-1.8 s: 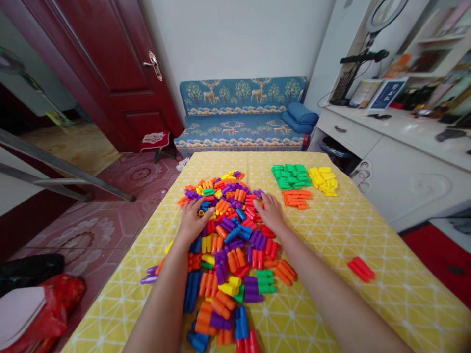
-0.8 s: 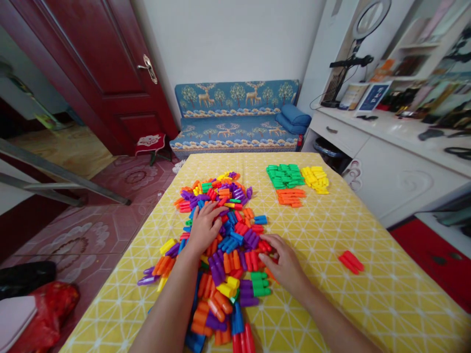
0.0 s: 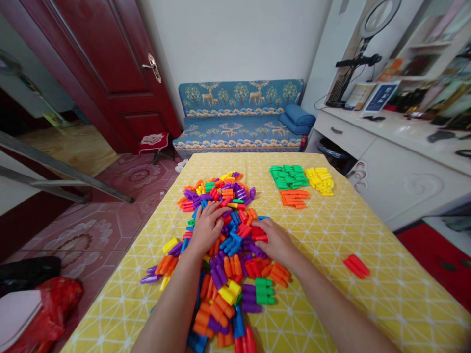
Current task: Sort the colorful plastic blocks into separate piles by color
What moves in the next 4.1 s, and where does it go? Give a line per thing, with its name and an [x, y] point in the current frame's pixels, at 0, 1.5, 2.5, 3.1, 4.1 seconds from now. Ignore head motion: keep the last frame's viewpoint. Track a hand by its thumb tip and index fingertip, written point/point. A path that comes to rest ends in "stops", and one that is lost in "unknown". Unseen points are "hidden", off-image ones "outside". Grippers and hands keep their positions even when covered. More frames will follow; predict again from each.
red plastic block: [356, 266] [356, 266] hidden [383, 265] [391, 265]
red plastic block: [259, 233] [333, 252] [331, 255] [376, 259] [384, 257]
blue plastic block: [263, 219] [263, 219] [263, 219] [263, 219] [280, 222]
right hand: [259, 242]/[251, 225] [337, 242]/[333, 241] [331, 258]/[322, 244] [375, 268]/[365, 251] [277, 222]/[274, 220]

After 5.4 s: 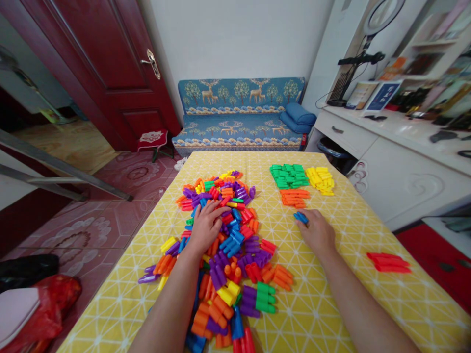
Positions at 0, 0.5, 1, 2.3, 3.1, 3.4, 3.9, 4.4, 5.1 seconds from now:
blue plastic block: [301, 218] [302, 217] [293, 212] stops
blue plastic block: [237, 236] [237, 236] [237, 236] [237, 238] [286, 238] [289, 232] [306, 223] [307, 215] [305, 214]
right hand: [298, 218]/[298, 210] [302, 220]/[299, 213] [296, 216]/[289, 211] [238, 243]/[229, 233] [300, 234]/[295, 222] [294, 236]/[289, 231] [305, 227]/[310, 216] [311, 220]/[305, 209] [308, 218]/[304, 208]

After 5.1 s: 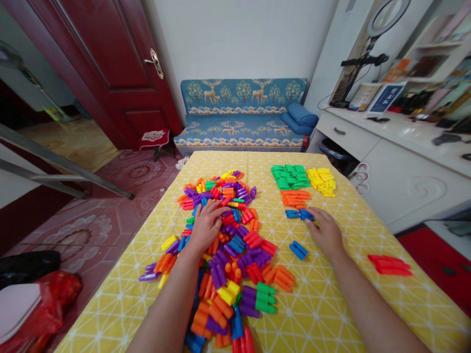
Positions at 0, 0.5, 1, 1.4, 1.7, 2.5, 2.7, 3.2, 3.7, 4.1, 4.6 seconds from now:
blue plastic block: [306, 215] [295, 223] stops
blue plastic block: [298, 250] [298, 250] [298, 250] [298, 250] [298, 250] [327, 236] [327, 227] [318, 214] [308, 214] [303, 211] [303, 213]
right hand: [309, 219]/[305, 209] [296, 226]/[290, 219] [300, 225]/[290, 216] [296, 224]/[286, 215] [295, 224]/[286, 214] [324, 235]/[322, 237] [325, 232]/[325, 227] [315, 216]/[315, 207] [315, 219]/[306, 208] [296, 220]/[292, 209] [294, 222]/[291, 212]

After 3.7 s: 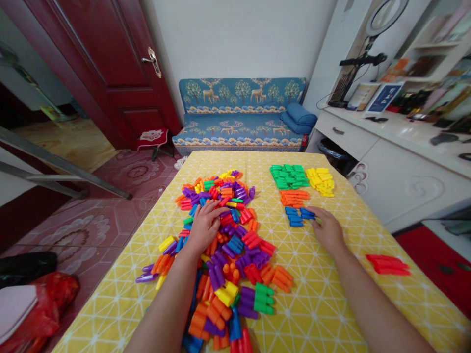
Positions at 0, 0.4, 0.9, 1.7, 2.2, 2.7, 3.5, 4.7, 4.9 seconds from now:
blue plastic block: [235, 244] [235, 244] [235, 244] [232, 241] [304, 238] [301, 234] [301, 239] stops
left hand: [216, 218]/[228, 211] [216, 219]/[228, 211] [216, 219]/[228, 210] [216, 218]/[228, 210] [217, 219]/[229, 211] [217, 219]/[228, 211] [219, 218]/[227, 207] [239, 234]/[241, 221] [238, 231]/[241, 221]
right hand: [314, 219]/[305, 208] [294, 220]/[291, 209] [293, 222]/[290, 212] [234, 244]/[229, 235] [307, 230]/[302, 226] [300, 238]/[298, 236] [237, 252]/[236, 231] [245, 240]/[243, 235] [242, 242]/[241, 236]

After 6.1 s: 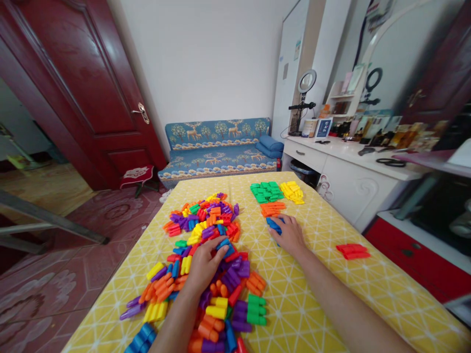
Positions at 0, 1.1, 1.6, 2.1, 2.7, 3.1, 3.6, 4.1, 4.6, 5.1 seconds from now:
blue plastic block: [274, 226] [271, 226] [275, 234] [280, 243] stops
blue plastic block: [225, 247] [225, 247] [226, 247] [236, 241] [312, 259] [301, 253] [296, 246] [294, 243] stops
right hand: [272, 228]/[271, 219] [272, 231]/[268, 219] [256, 242]/[256, 226] [246, 237]/[240, 232] [315, 265]/[316, 253] [310, 256]/[299, 240] [300, 246]/[297, 238] [291, 246]/[290, 234] [279, 256]/[277, 236] [280, 256]/[274, 237]

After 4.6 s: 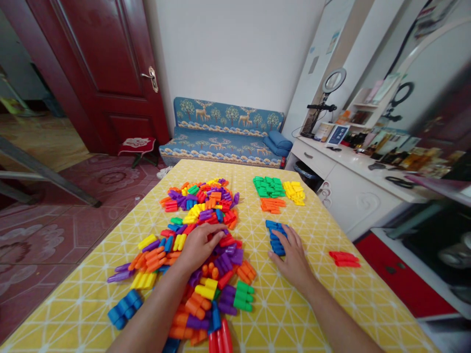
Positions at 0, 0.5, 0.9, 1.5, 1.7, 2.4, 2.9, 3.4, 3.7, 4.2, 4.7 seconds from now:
blue plastic block: hidden hidden hidden hidden hidden [232, 241] [230, 241] [232, 238] [237, 244] [289, 238] [280, 241]
left hand: [223, 232]/[229, 227] [223, 232]/[228, 228] [208, 222]/[215, 215] [188, 209]/[202, 200] [192, 208]/[202, 204] [231, 244]/[236, 235] [231, 243]/[233, 233] [230, 241]/[231, 230] [235, 247]/[233, 239] [235, 245]/[239, 240] [229, 237]/[233, 240]
right hand: [273, 250]/[274, 231] [274, 251]/[271, 231] [241, 258]/[241, 234] [239, 241]/[234, 234] [238, 241]/[233, 236] [235, 249]/[236, 234] [250, 235]/[256, 223] [232, 253]/[235, 230] [234, 253]/[231, 234] [288, 244]/[281, 230] [275, 249]/[269, 237]

